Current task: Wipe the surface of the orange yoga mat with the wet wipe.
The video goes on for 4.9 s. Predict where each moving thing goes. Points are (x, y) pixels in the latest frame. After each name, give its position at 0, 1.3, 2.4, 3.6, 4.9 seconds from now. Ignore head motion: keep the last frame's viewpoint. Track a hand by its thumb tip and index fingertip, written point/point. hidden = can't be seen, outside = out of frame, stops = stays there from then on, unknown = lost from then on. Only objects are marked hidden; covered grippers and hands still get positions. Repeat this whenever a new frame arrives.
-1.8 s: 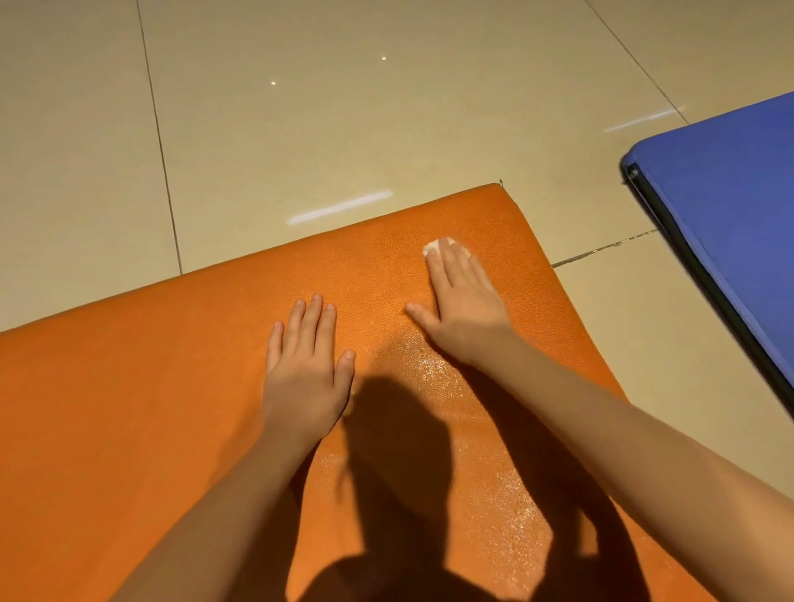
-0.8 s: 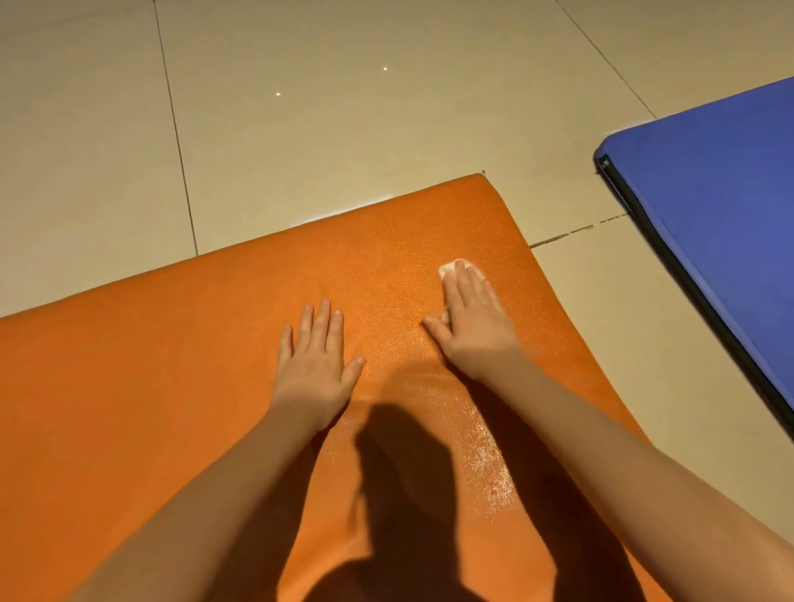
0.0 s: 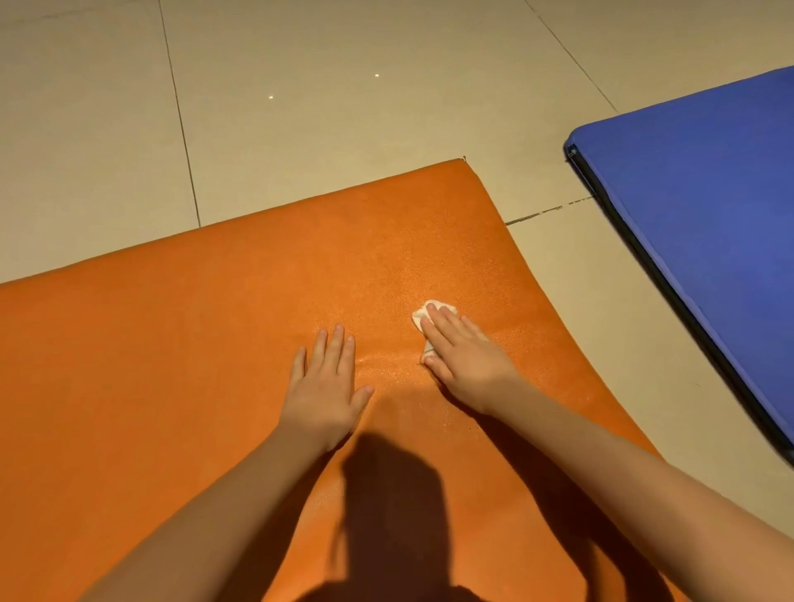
white wet wipe: (431, 319) (455, 400) (469, 451) hidden hidden
left hand: (371, 384)/(349, 331) (393, 488)/(366, 429) (395, 535)/(368, 468) (388, 549)/(365, 480) (355, 554)/(342, 491)
right hand: (424, 348)/(423, 305) (458, 421)/(457, 418) (477, 467)/(460, 426) outside/(482, 532) (425, 555)/(417, 488)

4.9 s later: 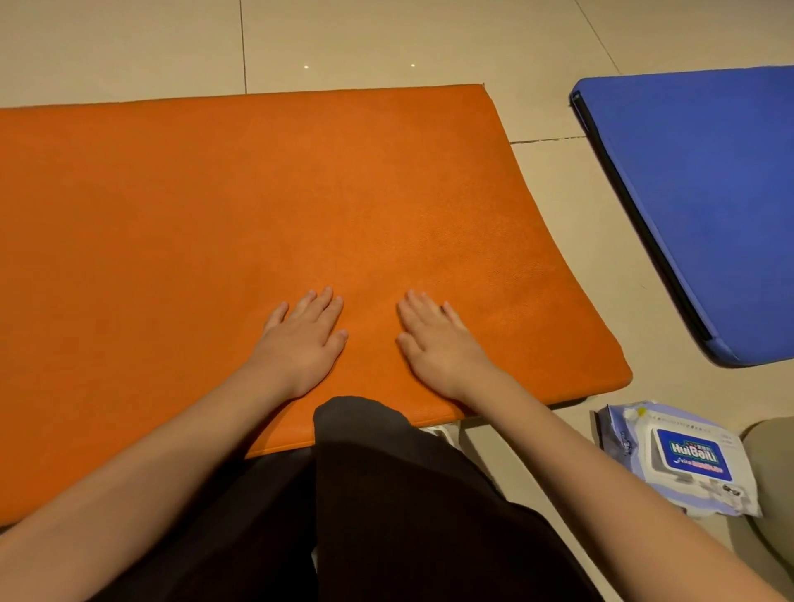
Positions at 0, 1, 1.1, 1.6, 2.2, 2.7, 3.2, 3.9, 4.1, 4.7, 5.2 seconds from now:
white wet wipe: hidden hidden hidden (398, 267) (402, 262) (394, 252) (379, 259) (372, 237) (406, 219) (370, 229) (380, 199)
left hand: (343, 324)/(339, 289) (344, 326)/(340, 289) (346, 324)/(340, 289) (351, 316)/(345, 280) (355, 304)/(344, 268) (356, 301)/(343, 269) (341, 279)/(334, 248) (336, 267)/(329, 228) (334, 269)/(329, 230) (329, 237)/(322, 209) (326, 255)/(320, 231)
right hand: (399, 329)/(399, 292) (407, 276)/(414, 242) (385, 285)/(394, 250) (395, 278)/(391, 248) (399, 259)/(409, 227) (393, 248)/(403, 220) (375, 260)/(384, 226) (367, 241)/(379, 208) (401, 221)/(416, 193) (365, 236)/(377, 200) (375, 204)/(389, 172)

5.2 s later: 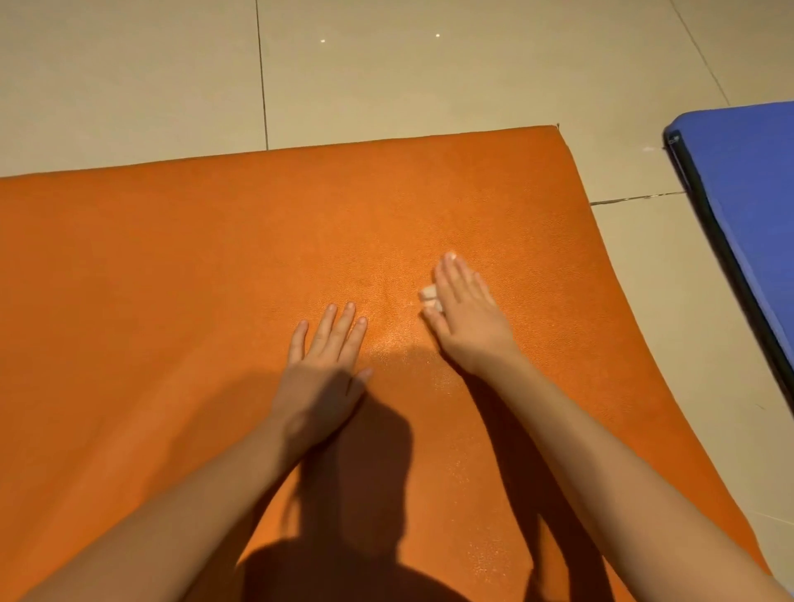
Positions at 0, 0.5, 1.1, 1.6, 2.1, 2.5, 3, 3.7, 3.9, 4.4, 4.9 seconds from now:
white wet wipe: (432, 294) (435, 272) (411, 265) (417, 229) (369, 232) (371, 217) (392, 182) (354, 161) (313, 191) (354, 190) (351, 215)
left hand: (365, 370)/(356, 327) (345, 316)/(332, 276) (344, 318)/(333, 279) (324, 264)/(309, 227) (321, 262)/(309, 227) (322, 260)/(310, 227) (295, 241)/(281, 208) (286, 236)/(267, 207) (284, 234)/(267, 208) (283, 239)/(268, 207) (288, 270)/(274, 242)
right hand: (426, 304)/(442, 258) (420, 278)/(447, 239) (401, 277)/(414, 227) (401, 236)/(430, 197) (359, 242)/(377, 199) (363, 226)/(378, 182) (382, 190)/(402, 151) (348, 164)/(358, 129) (306, 198)/(310, 154) (348, 204)/(355, 160) (328, 241)/(354, 196)

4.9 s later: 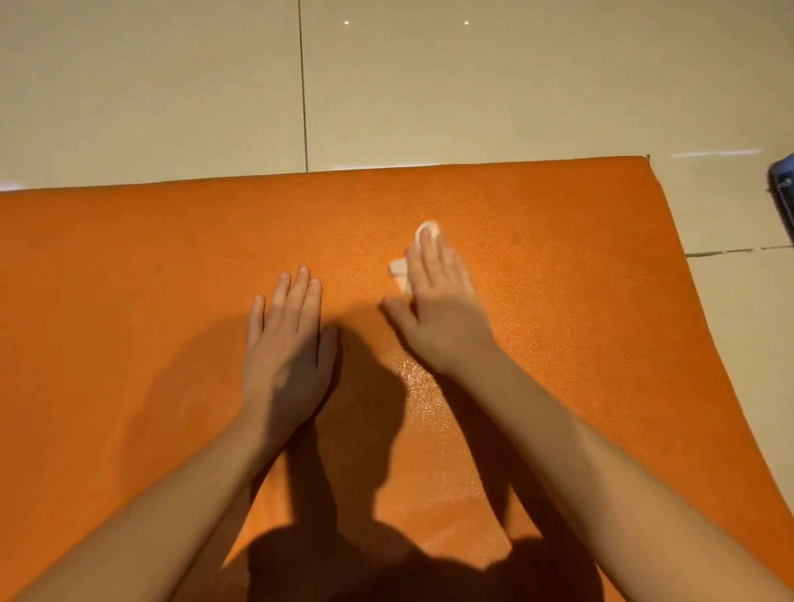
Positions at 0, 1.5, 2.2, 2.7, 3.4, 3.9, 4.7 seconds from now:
white wet wipe: (408, 263) (431, 394) (410, 479) (434, 508) (489, 458) (460, 498) (464, 596)
left hand: (329, 325)/(312, 286) (350, 443)/(327, 380) (341, 538)/(330, 456) (291, 561)/(300, 466) (354, 515)/(340, 446) (352, 547)/(335, 477) outside/(331, 530)
right hand: (380, 297)/(410, 238) (406, 437)/(434, 362) (417, 496)/(410, 424) (477, 558)/(461, 471) (417, 470)/(434, 409) (420, 520)/(447, 444) outside/(481, 538)

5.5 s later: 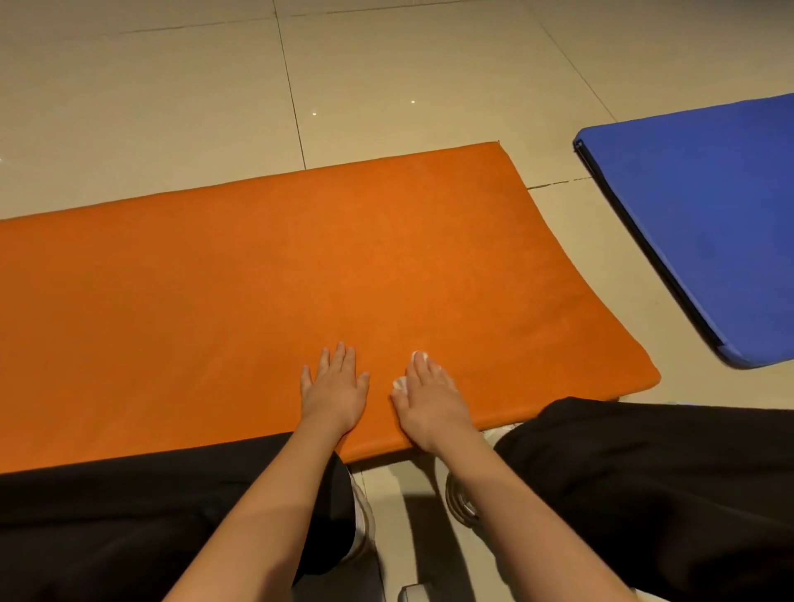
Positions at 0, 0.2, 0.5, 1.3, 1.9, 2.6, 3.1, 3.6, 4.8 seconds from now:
white wet wipe: (406, 379) (425, 376) (404, 399) (409, 398) (363, 409) (370, 369) (356, 345) (386, 313) (367, 281)
left hand: (363, 368)/(348, 343) (366, 377)/(351, 351) (364, 385)/(351, 359) (328, 390)/(312, 363) (328, 391)/(312, 364) (325, 384)/(308, 357) (326, 361)/(310, 337) (329, 357)/(313, 339) (307, 293)/(291, 277)
right hand: (393, 384)/(411, 353) (417, 376)/(429, 352) (399, 402)/(409, 371) (401, 403)/(414, 370) (353, 419)/(372, 380) (358, 379)/(379, 351) (349, 352)/(363, 326) (377, 319)/(395, 295) (359, 286)/(373, 261)

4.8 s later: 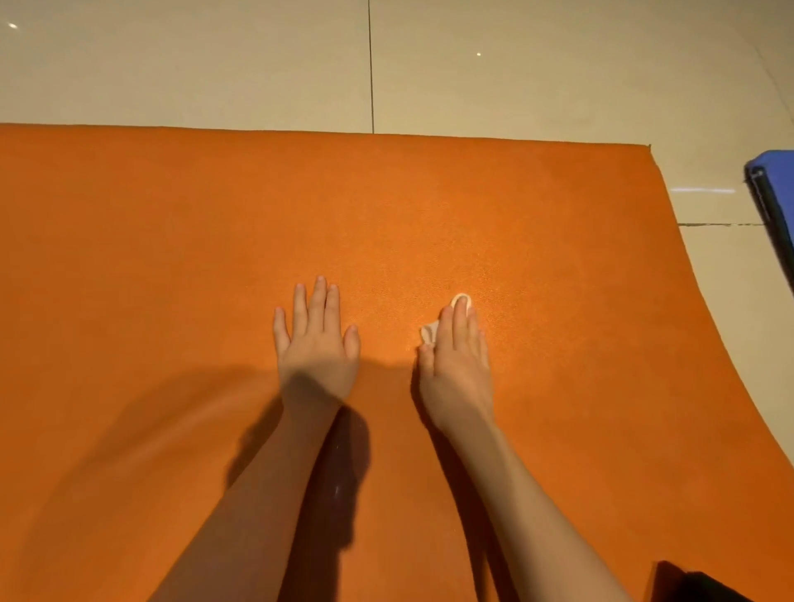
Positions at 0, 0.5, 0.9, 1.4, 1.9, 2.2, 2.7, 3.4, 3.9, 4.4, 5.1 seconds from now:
white wet wipe: (439, 326) (416, 314) (414, 302) (397, 269) (430, 218) (424, 211) (416, 182) (404, 153) (343, 161) (385, 191) (399, 243)
left hand: (349, 325)/(328, 290) (348, 326)/(328, 293) (349, 325)/(328, 293) (340, 241)/(322, 206) (336, 244)/(312, 215) (334, 240)/(312, 212) (332, 240)/(314, 213) stops
right hand: (428, 335)/(452, 297) (405, 318)/(434, 284) (403, 310)/(430, 275) (384, 278)/(404, 242) (422, 223)/(448, 195) (415, 214)/(435, 186) (406, 185)/(426, 161) (403, 150)/(421, 124) (340, 159)/(344, 128) (386, 204)/(383, 169) (398, 255)/(391, 222)

